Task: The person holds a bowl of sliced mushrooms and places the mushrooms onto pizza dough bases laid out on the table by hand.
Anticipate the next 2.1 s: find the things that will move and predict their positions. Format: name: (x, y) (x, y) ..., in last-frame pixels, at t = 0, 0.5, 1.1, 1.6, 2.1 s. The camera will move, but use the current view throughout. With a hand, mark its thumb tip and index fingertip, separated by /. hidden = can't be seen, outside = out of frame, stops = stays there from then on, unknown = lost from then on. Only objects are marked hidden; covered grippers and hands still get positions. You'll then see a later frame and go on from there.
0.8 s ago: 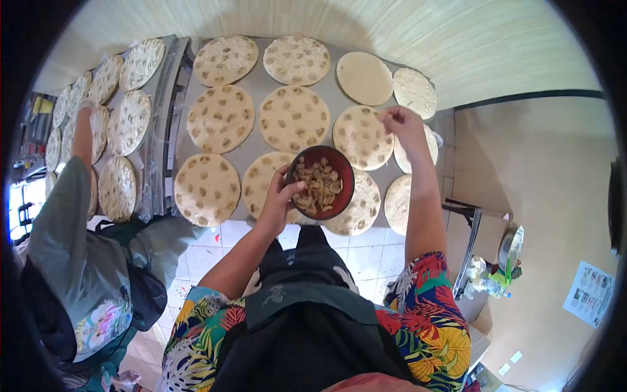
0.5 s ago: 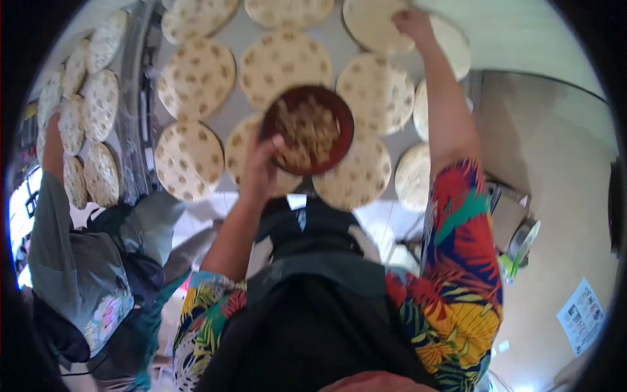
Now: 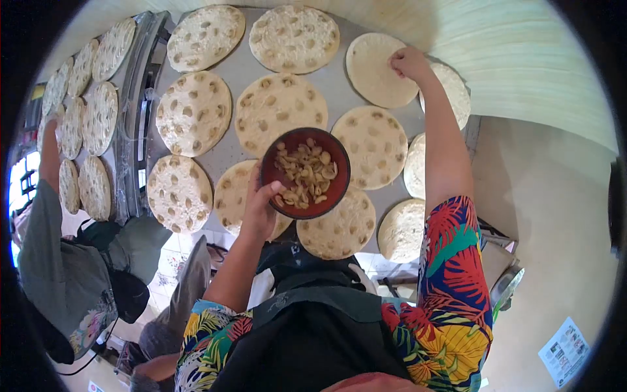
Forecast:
red and black bowl of sliced mushrooms: (306, 173) (316, 169) (317, 139) (331, 124) (340, 122)
left hand: (277, 185)/(274, 157) (291, 178)/(284, 152) (287, 149)/(283, 128) (316, 127)/(297, 109) (327, 127)/(307, 110)
right hand: (390, 58)/(392, 64) (399, 52)/(396, 50) (385, 54)/(384, 49) (354, 117)/(350, 103) (359, 118)/(356, 110)

